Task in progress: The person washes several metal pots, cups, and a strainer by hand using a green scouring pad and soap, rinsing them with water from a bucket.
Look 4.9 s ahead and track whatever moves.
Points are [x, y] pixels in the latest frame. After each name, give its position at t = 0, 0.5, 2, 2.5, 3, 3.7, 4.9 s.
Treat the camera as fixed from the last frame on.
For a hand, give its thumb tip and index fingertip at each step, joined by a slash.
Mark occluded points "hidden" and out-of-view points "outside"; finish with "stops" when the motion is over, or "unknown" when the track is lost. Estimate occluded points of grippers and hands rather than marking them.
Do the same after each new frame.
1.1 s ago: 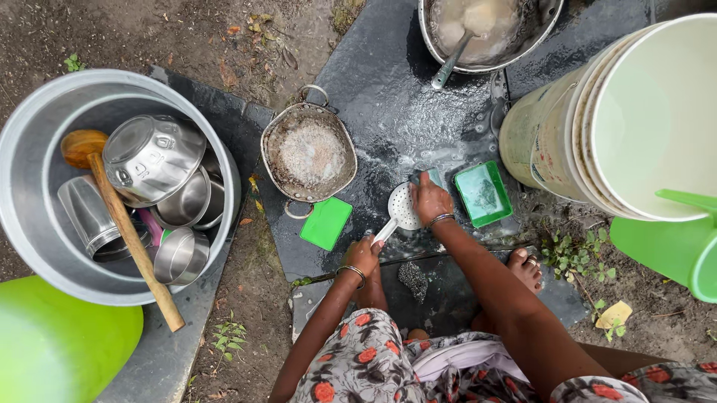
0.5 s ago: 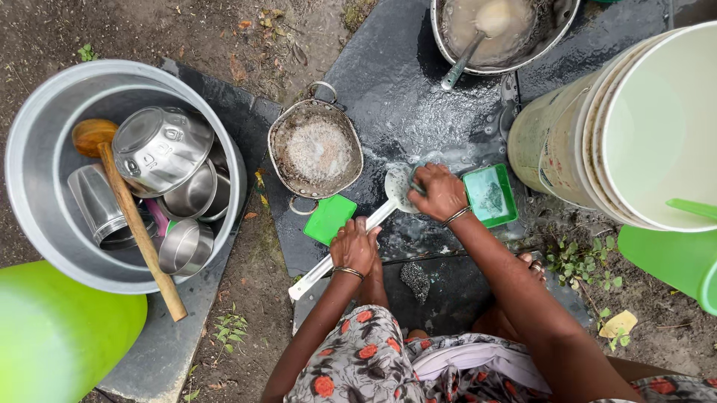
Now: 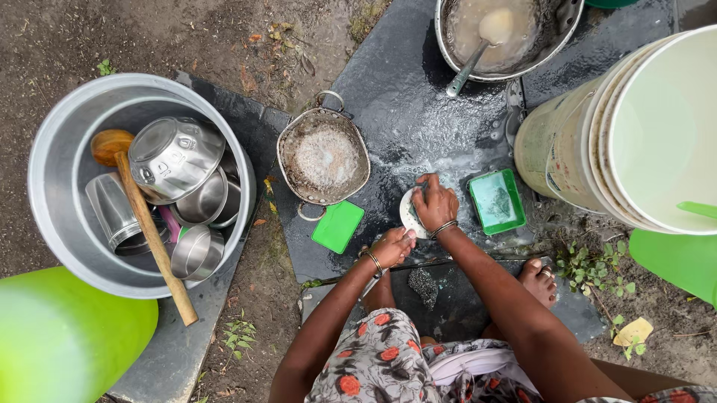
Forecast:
perforated metal skimmer with long handle: [411, 215] [408, 182] [419, 196] [419, 206] [472, 135] [480, 187] [462, 137]
green scouring pad: [419, 199] [418, 199] [433, 165] [469, 163] [557, 190] [483, 177] [500, 163]
left hand: [413, 233]/[409, 243] [407, 221]/[407, 220] [407, 230]/[410, 224] [415, 224]/[411, 225] [485, 168]/[480, 183] [485, 208]/[479, 220] [435, 171]/[432, 155]
right hand: [418, 190]/[422, 182] [399, 226]/[396, 214] [441, 129]/[441, 162] [409, 191]/[419, 182] [501, 159]/[482, 127] [485, 165]/[472, 138] [494, 158]/[490, 140]

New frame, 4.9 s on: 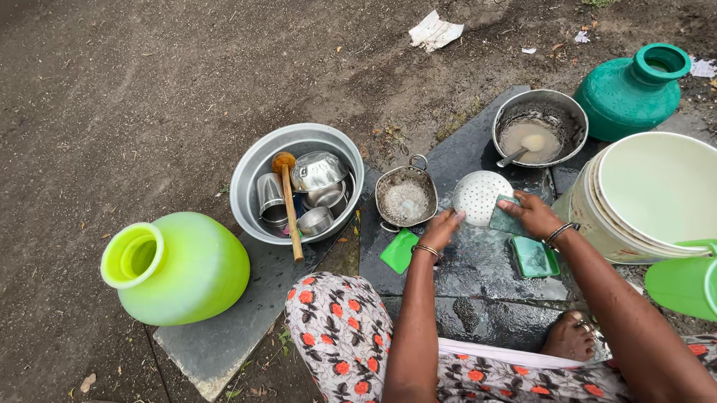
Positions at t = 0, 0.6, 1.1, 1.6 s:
perforated metal skimmer with long handle: [481, 198] [448, 209] [411, 202] [422, 204]
green scouring pad: [506, 215] [476, 236] [513, 244] [465, 235]
left hand: [460, 217]/[459, 213] [432, 198]/[423, 196] [396, 199]/[391, 197] [407, 199]/[400, 198]
right hand: [501, 203]/[499, 203] [473, 215]/[477, 216] [507, 223]/[513, 224] [468, 221]/[473, 222]

